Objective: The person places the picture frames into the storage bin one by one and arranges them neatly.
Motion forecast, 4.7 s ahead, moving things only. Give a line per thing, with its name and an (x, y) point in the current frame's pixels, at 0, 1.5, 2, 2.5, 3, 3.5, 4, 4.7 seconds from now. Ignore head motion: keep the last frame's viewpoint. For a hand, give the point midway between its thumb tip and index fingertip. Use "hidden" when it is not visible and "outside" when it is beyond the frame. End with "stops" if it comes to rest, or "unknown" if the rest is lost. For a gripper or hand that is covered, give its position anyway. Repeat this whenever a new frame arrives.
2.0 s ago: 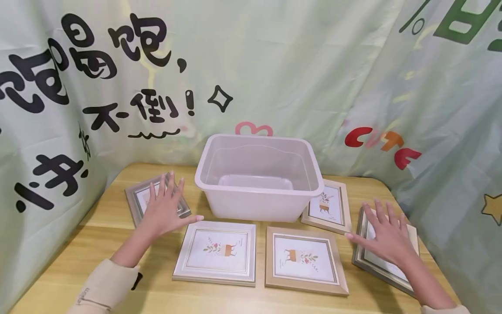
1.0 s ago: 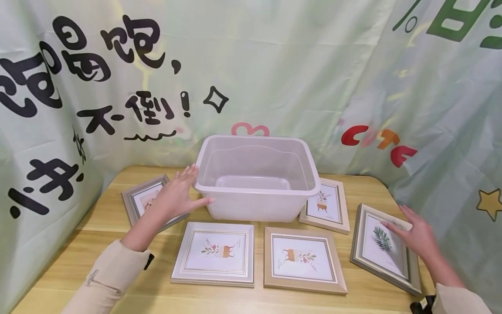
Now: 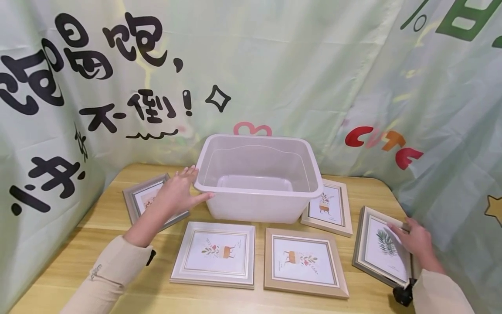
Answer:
cream and gray picture frame with leaf print: (387, 249) hidden (392, 259) (397, 257) (397, 253) (394, 252) (388, 249) (389, 221)

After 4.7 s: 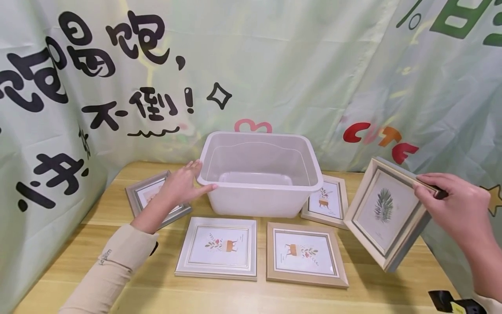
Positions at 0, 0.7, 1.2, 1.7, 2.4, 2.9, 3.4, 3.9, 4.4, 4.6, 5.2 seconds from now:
cream and gray picture frame with leaf print: (387, 211) (379, 183) (371, 159) (339, 136) (313, 135) (304, 144) (297, 157) (296, 166) (295, 171) stops
right hand: (428, 183) (429, 153) (422, 124) (388, 97) (353, 107) (335, 124) (323, 140) (318, 152) (312, 161) (314, 162) (316, 163)

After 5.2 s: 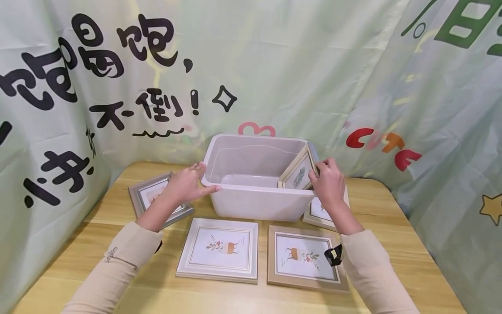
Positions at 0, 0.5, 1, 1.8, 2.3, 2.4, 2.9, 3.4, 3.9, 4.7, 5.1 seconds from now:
tan wooden picture frame with deer print: (307, 256) (307, 256) (307, 256) (307, 256) (307, 256) (307, 256) (307, 256) (306, 256) (308, 254) (318, 244) (327, 238)
right hand: (320, 167) (329, 165) (338, 183) (342, 219) (340, 244) (341, 248) (342, 257) (341, 260) (345, 252) (357, 232) (366, 224)

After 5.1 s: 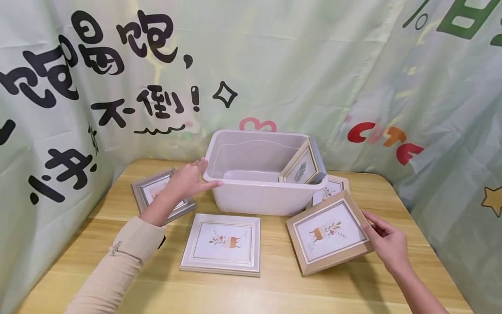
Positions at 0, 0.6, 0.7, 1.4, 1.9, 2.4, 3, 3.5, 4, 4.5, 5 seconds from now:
tan wooden picture frame with deer print: (329, 232) (345, 224) (347, 224) (360, 211) (374, 187) (382, 161) (366, 131) (341, 127) (318, 130) (301, 140) (289, 151)
right hand: (367, 218) (377, 208) (378, 208) (393, 191) (415, 164) (433, 133) (422, 97) (392, 95) (363, 104) (336, 118) (317, 130)

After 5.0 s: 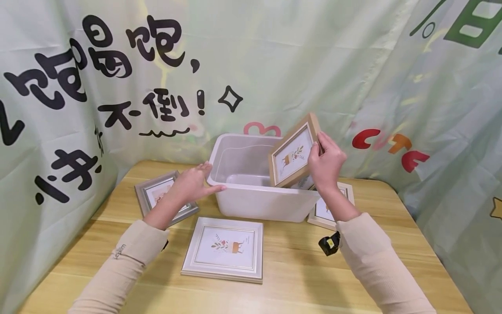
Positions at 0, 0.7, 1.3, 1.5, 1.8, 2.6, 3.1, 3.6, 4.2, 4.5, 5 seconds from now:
tan wooden picture frame with deer print: (294, 155) (290, 170) (290, 173) (289, 173) (285, 173) (290, 170) (289, 174) (297, 174) (299, 173) stops
right hand: (323, 136) (309, 152) (304, 161) (301, 162) (296, 167) (302, 160) (302, 167) (308, 164) (313, 162) (316, 165) (322, 155)

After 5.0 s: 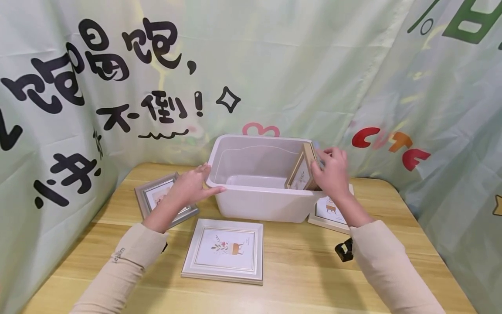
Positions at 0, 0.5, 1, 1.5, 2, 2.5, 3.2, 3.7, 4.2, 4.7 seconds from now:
pale wooden picture frame with deer print: (333, 207) (333, 207) (333, 207) (333, 207) (333, 205) (333, 206) (335, 210) (335, 212) (336, 215) (338, 217)
right hand: (320, 155) (345, 159) (354, 180) (359, 198) (359, 213) (356, 212) (361, 212) (363, 211) (371, 212) (378, 211)

